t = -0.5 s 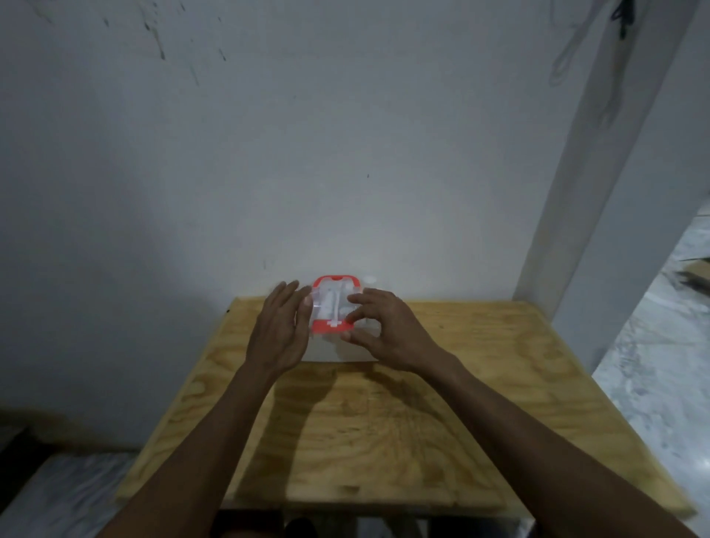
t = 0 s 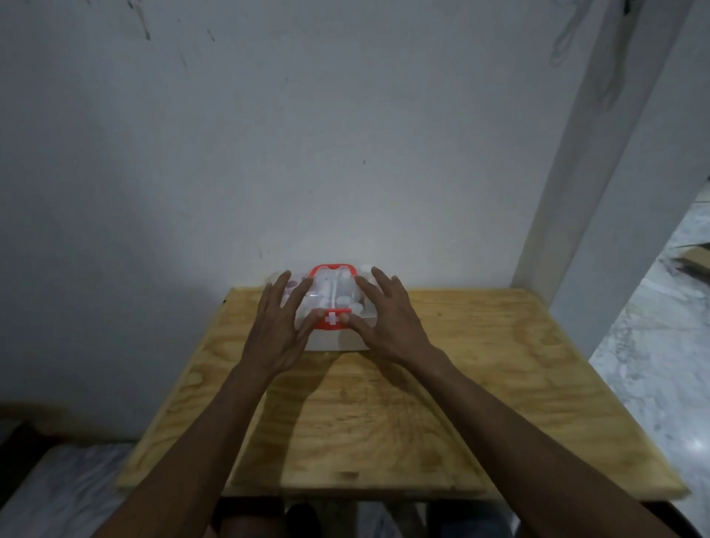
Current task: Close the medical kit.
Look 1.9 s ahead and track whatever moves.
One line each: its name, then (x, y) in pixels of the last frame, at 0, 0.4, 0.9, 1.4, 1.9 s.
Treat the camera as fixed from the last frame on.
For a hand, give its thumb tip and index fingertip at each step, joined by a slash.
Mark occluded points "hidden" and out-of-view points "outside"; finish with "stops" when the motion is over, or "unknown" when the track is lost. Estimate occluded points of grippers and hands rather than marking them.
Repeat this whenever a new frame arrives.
clear plastic medical kit with red handle and latch: (328, 306) (328, 307) (329, 305) (334, 295) (339, 281)
left hand: (319, 313)/(308, 280) (325, 320)/(308, 283) (323, 313)/(308, 279) (329, 292)/(311, 266) (330, 283)/(318, 256)
right hand: (339, 313)/(357, 274) (340, 313)/(359, 277) (340, 312)/(367, 275) (344, 292)/(367, 261) (351, 278)/(370, 249)

